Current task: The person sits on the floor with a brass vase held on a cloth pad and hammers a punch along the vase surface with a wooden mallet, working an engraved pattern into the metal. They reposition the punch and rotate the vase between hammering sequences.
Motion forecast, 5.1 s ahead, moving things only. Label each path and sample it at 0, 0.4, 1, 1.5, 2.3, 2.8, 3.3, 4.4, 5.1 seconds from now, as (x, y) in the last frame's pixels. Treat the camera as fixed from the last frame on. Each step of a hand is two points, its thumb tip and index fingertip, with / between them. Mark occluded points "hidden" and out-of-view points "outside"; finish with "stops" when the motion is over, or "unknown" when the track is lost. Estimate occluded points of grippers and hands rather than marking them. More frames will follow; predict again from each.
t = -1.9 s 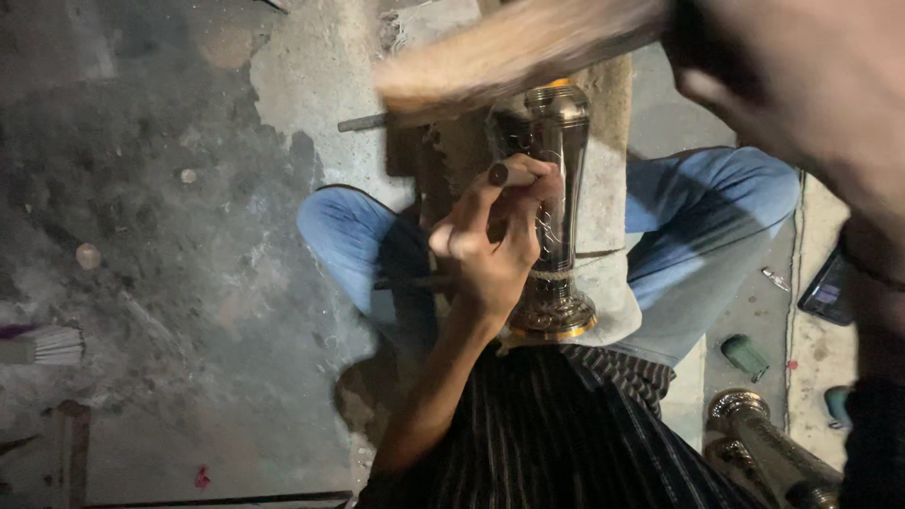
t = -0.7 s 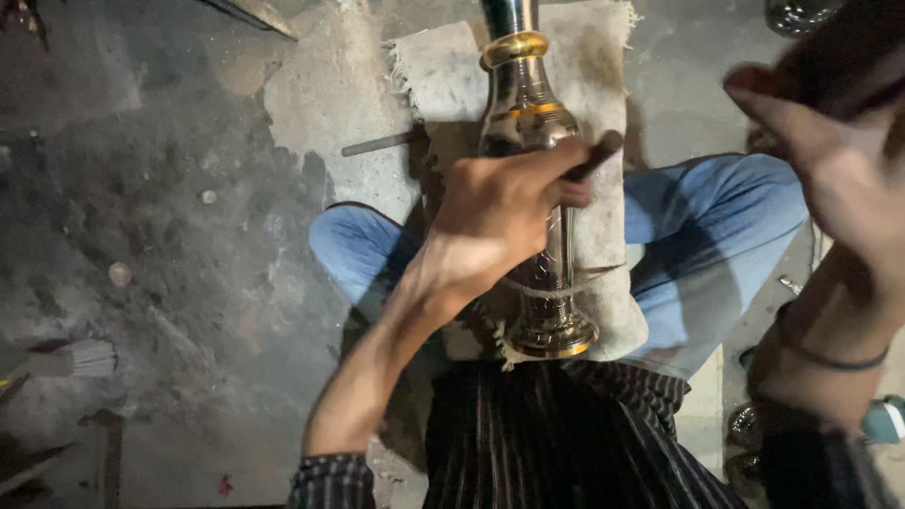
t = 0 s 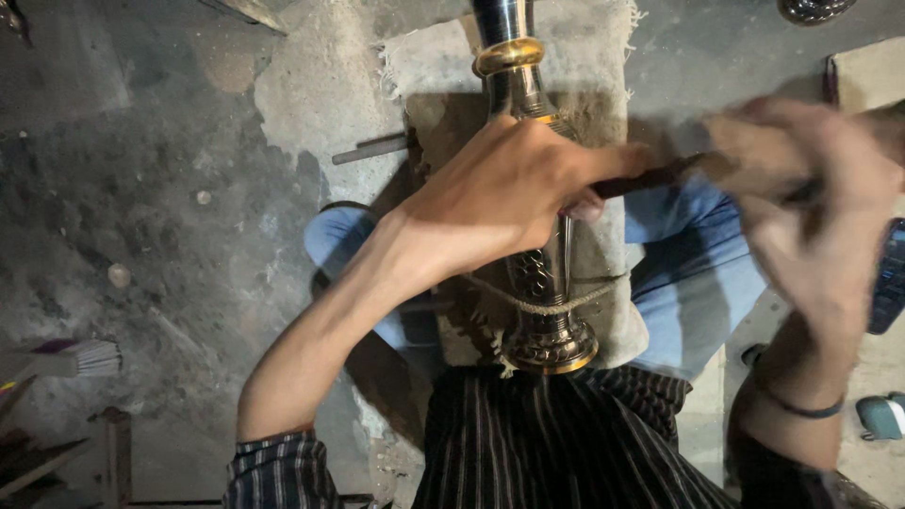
wooden mallet stick: (778, 153) (836, 48) (580, 84) (651, 29) (647, 120) (783, 126) (757, 195) (728, 236) (739, 239)
metal engraving punch: (633, 181) (588, 156) (521, 176) (520, 178) (540, 150) (554, 131) (658, 203) (664, 196) (664, 223)
left hand: (570, 178)/(641, 157) (550, 179)/(594, 145) (527, 185)/(533, 179) (531, 186)/(526, 174) (532, 185)/(550, 169) (559, 158)/(566, 139) (593, 186)/(671, 178) (616, 212)/(664, 184) (616, 224)/(699, 202)
right hand: (766, 158)/(795, 135) (742, 112)/(745, 88) (686, 113)/(619, 53) (688, 87)/(677, 17) (730, 130)/(690, 35) (732, 164)/(780, 96) (693, 194)/(739, 176) (673, 205)/(713, 197) (691, 224)/(762, 196)

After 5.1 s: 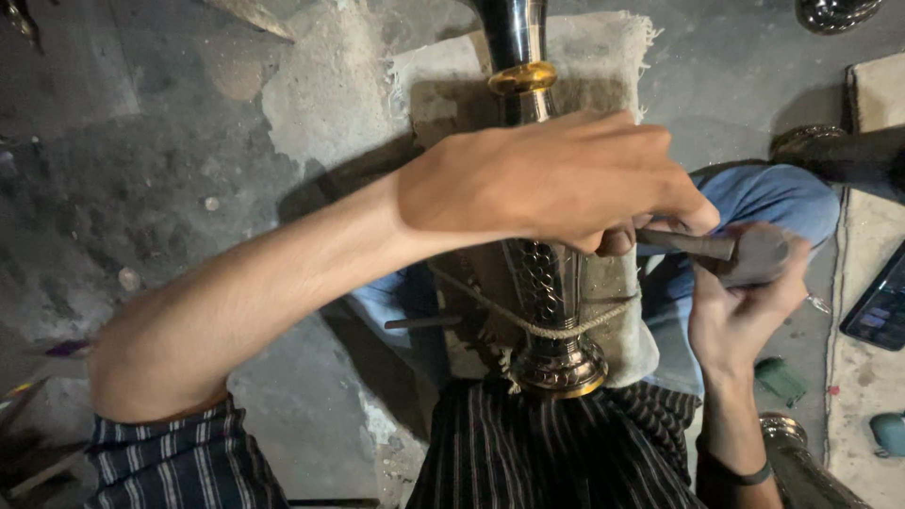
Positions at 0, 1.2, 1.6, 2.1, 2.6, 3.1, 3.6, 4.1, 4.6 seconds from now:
wooden mallet stick: (752, 254) (886, 88) (721, 62) (619, 98) (477, 122) (610, 176) (761, 199) (767, 146) (861, 212)
metal engraving punch: (676, 242) (638, 158) (576, 152) (545, 177) (513, 184) (509, 171) (503, 154) (665, 179) (679, 194)
left hand: (626, 240)/(713, 221) (571, 167)/(640, 140) (562, 171)/(574, 130) (547, 183)/(542, 178) (545, 197)/(536, 191) (543, 215)/(531, 211) (536, 197)/(523, 167) (610, 190)/(686, 150) (641, 199)/(687, 177)
right hand: (703, 238)/(777, 212) (774, 133)/(828, 84) (758, 95)/(757, 28) (707, 110)/(653, 39) (642, 98)/(547, 57) (689, 117)/(601, 32) (700, 190)/(749, 167) (692, 169)/(733, 140) (759, 208)/(873, 167)

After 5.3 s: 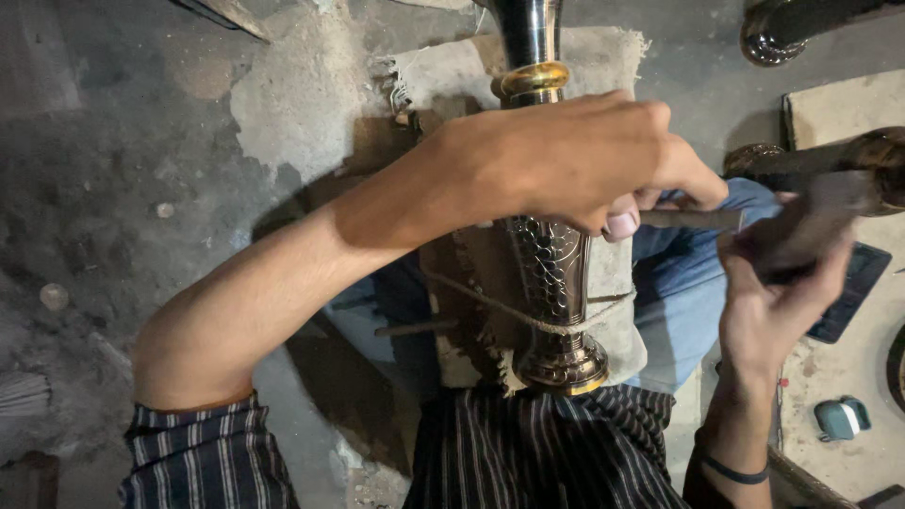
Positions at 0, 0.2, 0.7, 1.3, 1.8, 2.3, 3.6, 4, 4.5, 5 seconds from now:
wooden mallet stick: (806, 226) (828, 256) (831, 226) (797, 24) (573, 123) (731, 56) (786, 258) (730, 209) (721, 66) (580, 81)
metal engraving punch: (679, 219) (680, 228) (667, 194) (571, 177) (574, 176) (577, 175) (515, 124) (502, 209) (515, 208) (550, 199)
left hand: (622, 218)/(703, 194) (629, 221)/(721, 200) (602, 169)/(700, 158) (551, 191)/(574, 159) (532, 203)/(539, 207) (545, 203)/(575, 164) (534, 170)/(535, 148) (541, 231)/(521, 221) (543, 222)/(530, 213) (551, 219)/(563, 209)
right hand: (724, 237)/(807, 196) (736, 236)/(854, 206) (764, 223)/(812, 193) (731, 112)/(697, 60) (651, 85)/(597, 30) (743, 80)/(717, 50) (703, 229)/(765, 209) (669, 214)/(700, 197) (721, 128)/(756, 84) (698, 125)/(646, 48)

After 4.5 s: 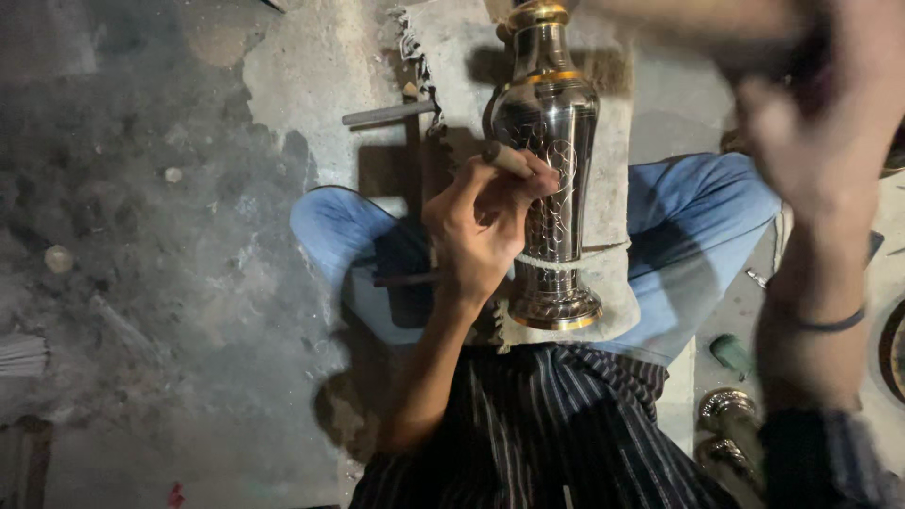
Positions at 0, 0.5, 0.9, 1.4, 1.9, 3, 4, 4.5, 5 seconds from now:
wooden mallet stick: (714, 25) (580, 38) (516, 136) (576, 65) (551, 140) (794, 154) (707, 21) hidden hidden
metal engraving punch: (515, 163) (549, 154) (524, 180) (512, 177) hidden (617, 190) (454, 92) (524, 164) (532, 164)
left hand: (541, 178)/(529, 166) (550, 176)/(561, 163) (539, 185)/(534, 181) (537, 183)/(530, 177) (537, 185)/(532, 179) (542, 193)/(621, 176) (494, 119)/(477, 108) (545, 188)/(539, 174) (549, 171)/(544, 150)
right hand: (714, 87)/(747, 42) (691, 82)/(643, 3) (663, 69)/(590, 29) (723, 94)/(655, 6) (641, 70)/(593, 22) (713, 173)/(767, 117) (627, 2)/outside unknown

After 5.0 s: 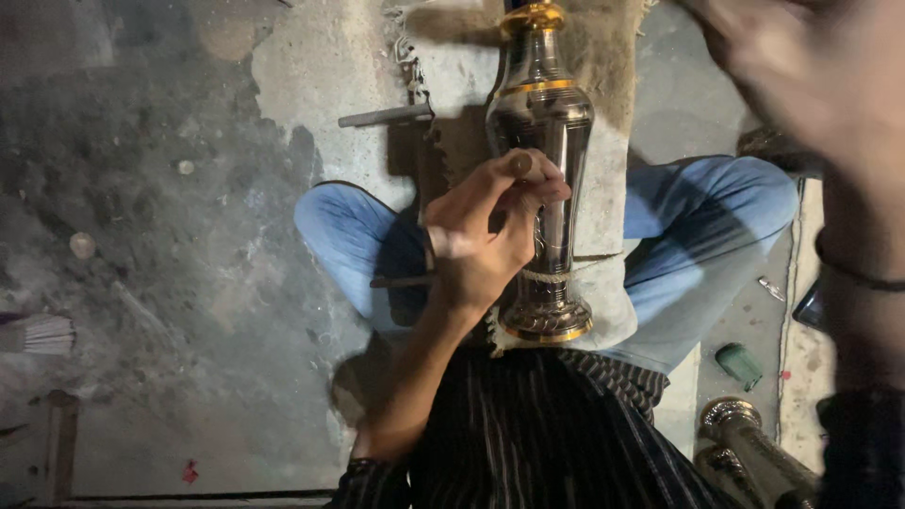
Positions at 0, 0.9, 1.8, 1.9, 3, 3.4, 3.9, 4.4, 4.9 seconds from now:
wooden mallet stick: hidden (827, 107) (789, 273) (703, 249) (739, 239) (777, 172) (669, 109) (819, 65) (820, 166)
metal engraving punch: (529, 170) (632, 158) (642, 235) (636, 238) (652, 223) (585, 133) (600, 138) (614, 143) (641, 165)
left hand: (547, 177)/(540, 156) (586, 179)/(629, 146) (594, 208)/(666, 210) (598, 215)/(657, 216) (599, 190)/(674, 198) (580, 159)/(596, 131) (581, 159)/(578, 129) (568, 157)/(609, 133) (563, 167)/(638, 153)
right hand: (682, 14)/(681, 6) (738, 145)/(760, 134) (707, 237)/(846, 233) (691, 239)/(802, 232) (713, 244)/(802, 220) (693, 222)/(766, 184) (750, 119)/(758, 60) (768, 100)/(751, 83) (732, 198)/(768, 166)

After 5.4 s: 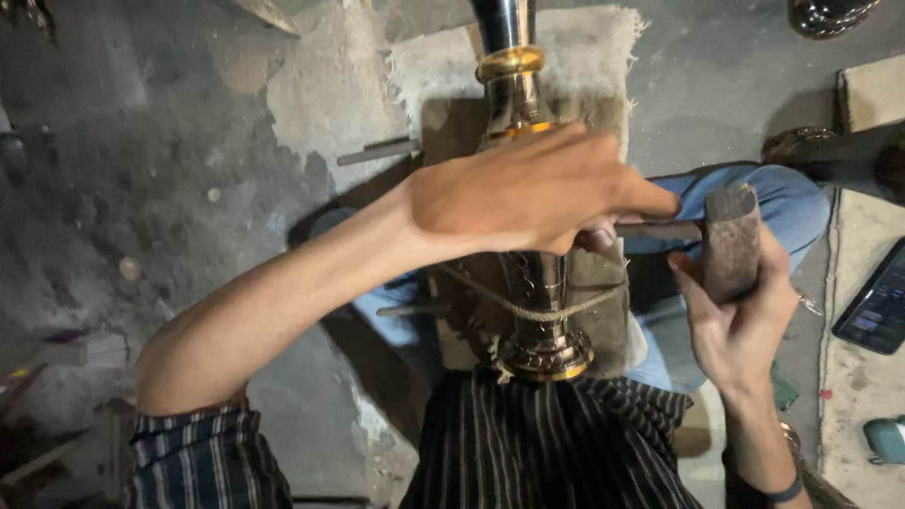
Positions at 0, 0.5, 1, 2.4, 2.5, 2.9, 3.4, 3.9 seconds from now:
wooden mallet stick: (731, 243) (759, 254) (777, 207) (780, 165) (772, 211) (770, 92) (579, 115) (687, 111)
metal engraving punch: (653, 230) (632, 146) (662, 222) (538, 145) (533, 153) (542, 163) (554, 169) (566, 175)
left hand: (617, 215)/(674, 210) (634, 178)/(686, 139) (596, 225)/(685, 192) (553, 168)/(561, 125) (547, 184)/(547, 145) (555, 181)/(544, 151) (534, 182)/(544, 180) (546, 191)/(576, 168)
right hand: (688, 261)/(743, 233) (687, 228)/(729, 217) (711, 221)/(775, 190) (710, 200)/(781, 150) (690, 186)/(738, 171) (734, 145)/(786, 99) (702, 91)/(650, 37) (807, 168)/(735, 59)

